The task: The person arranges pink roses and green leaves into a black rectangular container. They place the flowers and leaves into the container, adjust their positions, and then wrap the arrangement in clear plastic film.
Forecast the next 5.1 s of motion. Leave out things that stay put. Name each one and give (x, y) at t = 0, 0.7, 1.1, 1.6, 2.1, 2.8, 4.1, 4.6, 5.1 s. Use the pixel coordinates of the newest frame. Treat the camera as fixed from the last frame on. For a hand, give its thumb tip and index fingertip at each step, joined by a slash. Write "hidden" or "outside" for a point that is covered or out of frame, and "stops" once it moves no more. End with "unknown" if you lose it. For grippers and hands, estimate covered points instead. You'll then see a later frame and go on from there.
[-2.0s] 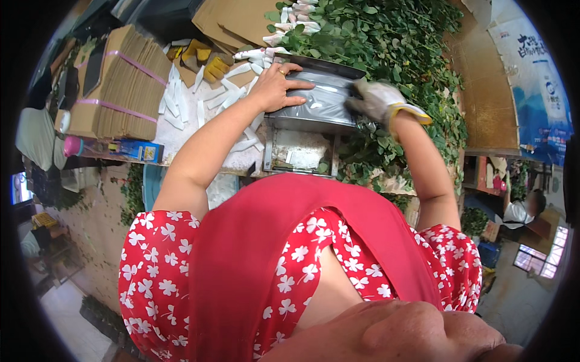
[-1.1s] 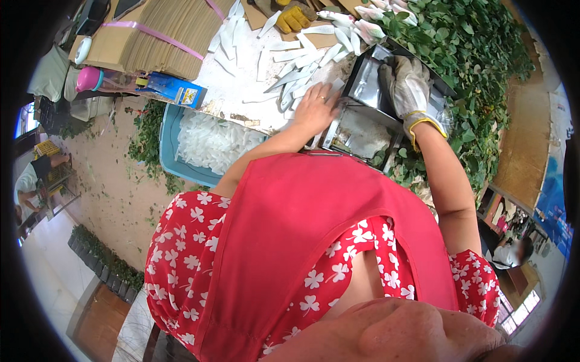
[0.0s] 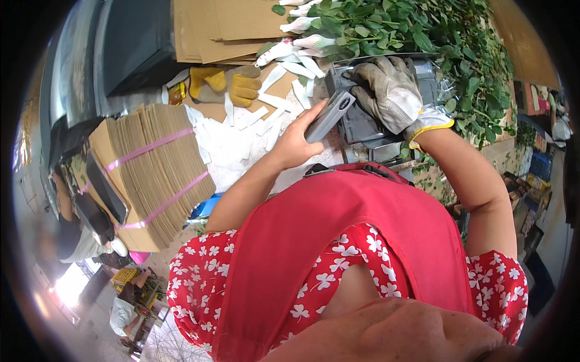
grey plier stapler: (329, 116) (328, 145) (337, 133) (306, 86) (259, 79) (417, 55) (397, 173) (338, 175) (315, 160)
bunch of white foam net sleeves: (245, 136) (245, 136) (245, 136) (245, 136) (245, 136) (245, 136) (242, 154) (214, 147) (240, 198)
left hand: (323, 144)/(323, 103) (313, 160)/(312, 138) (317, 152)/(320, 133) (287, 96)/(298, 69) (258, 104)/(252, 79) (399, 111)/(404, 80) (299, 144)/(289, 127) (232, 120)/(202, 123) (265, 200)/(253, 194)
right hand: (361, 89)/(360, 70) (369, 65)/(360, 55) (369, 63)/(361, 51) (369, 79)/(362, 67) (372, 88)/(358, 70) (439, 84)/(425, 42) (414, 181)/(399, 161) (352, 192)/(343, 171) (329, 171)/(321, 162)

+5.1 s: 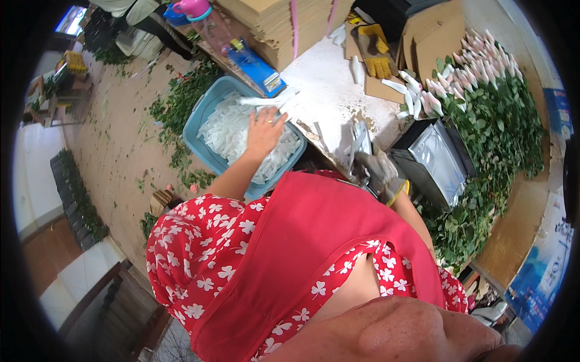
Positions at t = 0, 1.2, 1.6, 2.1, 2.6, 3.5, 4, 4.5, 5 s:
grey plier stapler: (361, 145) (349, 107) stops
left hand: (281, 127)/(284, 113) (280, 87)/(282, 86) (328, 100)/(333, 98) (448, 159)/(445, 150) (491, 233)/(490, 228) (280, 95)/(281, 91) (340, 106)/(345, 109) (429, 124)/(431, 102) (383, 94)/(381, 87)
right hand: (360, 161)/(360, 151) (327, 150)/(324, 155) (370, 174)/(368, 171) (426, 200)/(416, 197) (403, 214)/(401, 211) (281, 84)/(279, 84) (364, 144)/(365, 147) (451, 180)/(454, 183) (406, 144)/(409, 136)

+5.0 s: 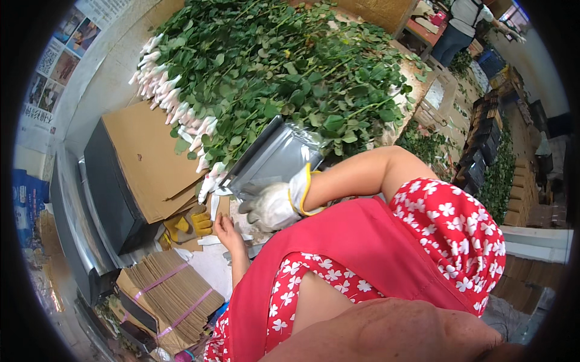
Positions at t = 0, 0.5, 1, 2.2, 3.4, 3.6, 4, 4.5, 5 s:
rose bouquet wrapped in black paper and clear film: (274, 161) (349, 106) (488, 156) (395, 313) hidden hidden hidden hidden hidden
black corrugated wrapping sheet: hidden hidden hidden hidden hidden hidden hidden (96, 243) (44, 165)
clear plastic film sheet: hidden hidden hidden hidden hidden hidden hidden (94, 263) (73, 180)
left hand: (224, 216)/(220, 212) (287, 128)/(307, 106) (475, 162)/(490, 135) (400, 282)/(404, 292) (361, 233)/(362, 228) (289, 214)/(286, 214) (200, 230)/(194, 238) (197, 231)/(193, 234) (209, 255)/(203, 258)
right hand: (259, 224)/(251, 219) (474, 12)/outside (483, 130)/(464, 108) (395, 342)/(399, 334) (424, 233)/(424, 230) (412, 203)/(410, 201) (342, 165)/(341, 165) (96, 255)/(89, 246) unknown

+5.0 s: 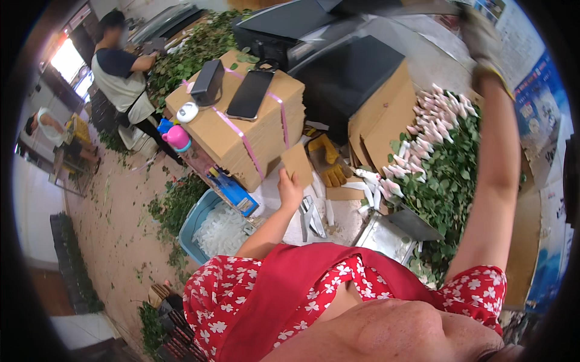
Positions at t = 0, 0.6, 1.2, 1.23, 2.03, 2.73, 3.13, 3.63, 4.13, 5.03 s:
black corrugated wrapping sheet: (399, 11) (425, 247) (378, 227) (382, 227) (393, 238) (401, 231) (399, 238) (402, 226) stops
clear plastic film sheet: (362, 32) (429, 266) (401, 243) (403, 244) (413, 242) (423, 243) stops
small brown cardboard piece: (297, 167) (403, 239) (363, 194) (365, 194) (390, 225) (382, 227) (385, 230) (387, 222) stops
pair of pink roses with leafy stems: hidden hidden hidden hidden hidden hidden hidden (466, 136) (382, 245) (379, 252)
left hand: (296, 175)/(291, 167) (384, 231)/(390, 229) (353, 229)/(365, 222) (354, 229)/(366, 223) (358, 240)/(373, 229) (357, 240)/(380, 232) (356, 254)/(375, 230) (357, 251)/(376, 227) (369, 219)/(369, 228) (349, 245)/(359, 242)
right hand: (463, 18)/(463, 13) (448, 292)/(440, 281) (382, 245)/(380, 246) (392, 252)/(391, 253) (375, 240)/(370, 247) (381, 265)/(379, 254) (416, 213)/(416, 211) (483, 167)/(482, 156) (424, 261)/(423, 253) (411, 270)/(410, 258)

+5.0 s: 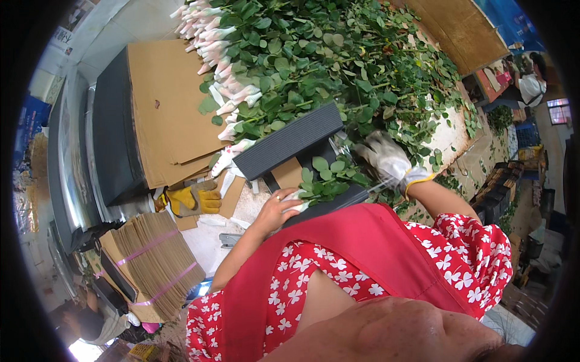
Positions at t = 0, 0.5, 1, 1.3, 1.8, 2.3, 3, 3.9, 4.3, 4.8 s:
single pink rose with leafy stem: hidden hidden (280, 65) (330, 170) (326, 172) hidden hidden hidden hidden hidden
pair of pink roses with leafy stems: hidden hidden hidden hidden (269, 34) (326, 169) (319, 170) (322, 154) (330, 150) (313, 168)
white foam net sleeve: hidden hidden hidden hidden hidden hidden hidden hidden (305, 148) (297, 192)
left hand: (297, 214)/(301, 201) (294, 213)/(294, 192) (295, 208)/(296, 190) (301, 209)/(301, 187) (296, 204)/(296, 193) (296, 196)/(292, 183) (287, 197)/(283, 183) (301, 194)/(295, 176) (300, 194)/(293, 179) (301, 193)/(297, 176)
right hand: (372, 164)/(358, 155) (317, 61)/(309, 56) (378, 59)/(365, 45) (372, 165)/(363, 158) (322, 37)/(307, 30) (379, 147)/(363, 137) (356, 152)/(347, 142) (368, 142)/(352, 135) (373, 140)/(368, 129) (334, 174)/(321, 161)

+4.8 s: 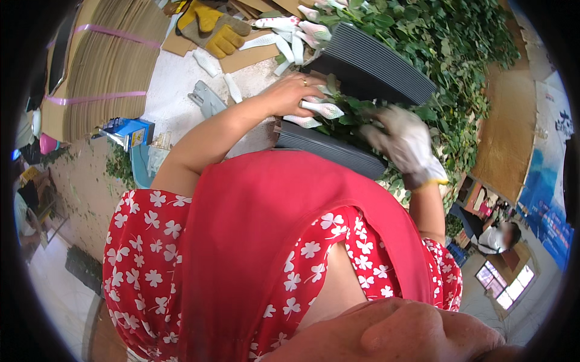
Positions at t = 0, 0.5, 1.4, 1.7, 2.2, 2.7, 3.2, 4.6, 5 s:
pair of pink roses with leafy stems: (324, 125) (326, 126) hidden hidden (320, 126) (321, 129) (318, 127) (313, 125) (318, 124)
pair of pink roses with leafy stems: (349, 107) (337, 96) hidden hidden (332, 104) (333, 101) (330, 101) (328, 99) (329, 94)
white foam net sleeve: (322, 110) (319, 127) (324, 125) (326, 124) hidden hidden hidden hidden hidden
left hand: (309, 114)/(322, 98) (313, 103)/(312, 79) (212, 84)/(205, 75) (308, 129)/(310, 118) (313, 110)/(323, 92) (310, 110)/(318, 93) (303, 107)/(312, 90) (303, 118)/(310, 99) (301, 118)/(306, 103)
right hand: (369, 128)/(369, 108) (333, 134)/(321, 111) unknown

